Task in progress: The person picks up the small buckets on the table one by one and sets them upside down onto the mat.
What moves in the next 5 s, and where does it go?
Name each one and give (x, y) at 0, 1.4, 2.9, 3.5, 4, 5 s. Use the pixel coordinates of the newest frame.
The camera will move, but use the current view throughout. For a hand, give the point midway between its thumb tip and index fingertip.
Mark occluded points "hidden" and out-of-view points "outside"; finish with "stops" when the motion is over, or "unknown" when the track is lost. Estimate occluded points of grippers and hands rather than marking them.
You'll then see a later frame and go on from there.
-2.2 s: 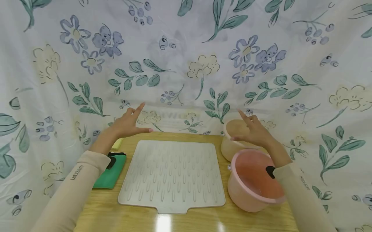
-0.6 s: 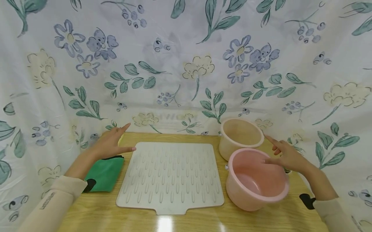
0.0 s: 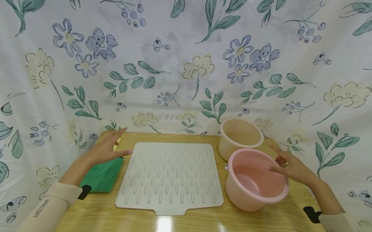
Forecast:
left hand: (125, 139) (120, 156) (122, 187) stops
right hand: (265, 155) (281, 170) (281, 176) (280, 177) (279, 178) (282, 181)

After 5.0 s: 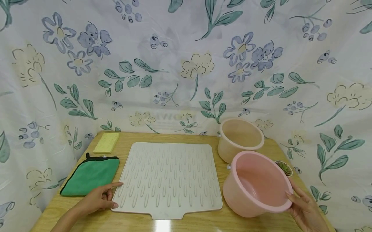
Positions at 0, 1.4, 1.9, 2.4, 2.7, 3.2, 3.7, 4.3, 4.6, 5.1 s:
pink bucket: (256, 184) (242, 178) (236, 177) (232, 175) (228, 175) (223, 174) (219, 174) (213, 173) (211, 172) (208, 171)
right hand: (284, 186) (269, 180) (263, 178) (258, 178) (253, 177) (248, 177) (244, 177) (237, 176) (236, 175) (233, 176)

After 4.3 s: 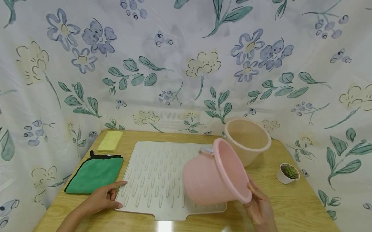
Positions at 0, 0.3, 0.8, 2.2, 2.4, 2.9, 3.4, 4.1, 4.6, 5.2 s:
pink bucket: (217, 175) (216, 174) (213, 173) (203, 172) (201, 172) (197, 171) (196, 170) (195, 168) stops
right hand: (243, 179) (241, 178) (239, 179) (228, 180) (226, 180) (223, 181) (221, 184) (217, 186) (215, 188) (213, 190)

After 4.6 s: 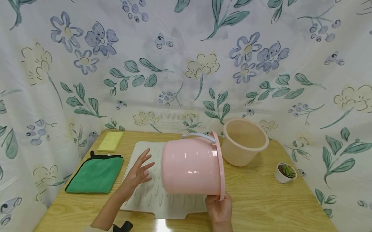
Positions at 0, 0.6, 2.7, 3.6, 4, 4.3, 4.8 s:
pink bucket: (194, 166) (192, 168) (188, 172) (182, 163) (174, 162) (168, 163) (162, 162)
left hand: (146, 158) (152, 153) (158, 159) (163, 166) (161, 168) (159, 171) (154, 170)
right hand: (214, 186) (212, 187) (208, 189) (215, 171) (225, 166) (232, 165) (246, 162)

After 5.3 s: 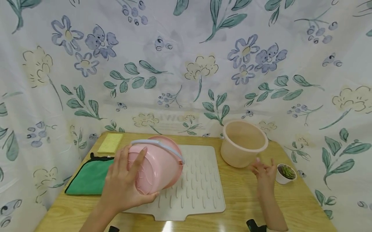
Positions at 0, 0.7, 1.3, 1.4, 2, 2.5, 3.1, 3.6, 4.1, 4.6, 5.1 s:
pink bucket: (154, 164) (144, 166) (136, 168) (136, 168) (142, 169) (144, 167) stops
left hand: (148, 172) (139, 171) (132, 172) (133, 172) (143, 168) (148, 156) (151, 150) stops
right hand: (262, 158) (268, 154) (272, 149) (272, 148) (271, 146) (269, 146) (268, 145) (263, 145) (260, 143) (260, 143) (263, 143)

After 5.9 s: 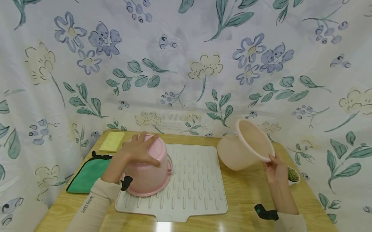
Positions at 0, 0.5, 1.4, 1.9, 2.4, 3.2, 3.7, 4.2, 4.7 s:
beige bucket: (245, 147) (242, 150) (238, 155) (236, 157) (233, 158) (235, 159) (235, 161) (235, 167) (233, 170)
left hand: (155, 149) (155, 149) (156, 149) (156, 149) (155, 149) (162, 144) (168, 151) (175, 157) (182, 162)

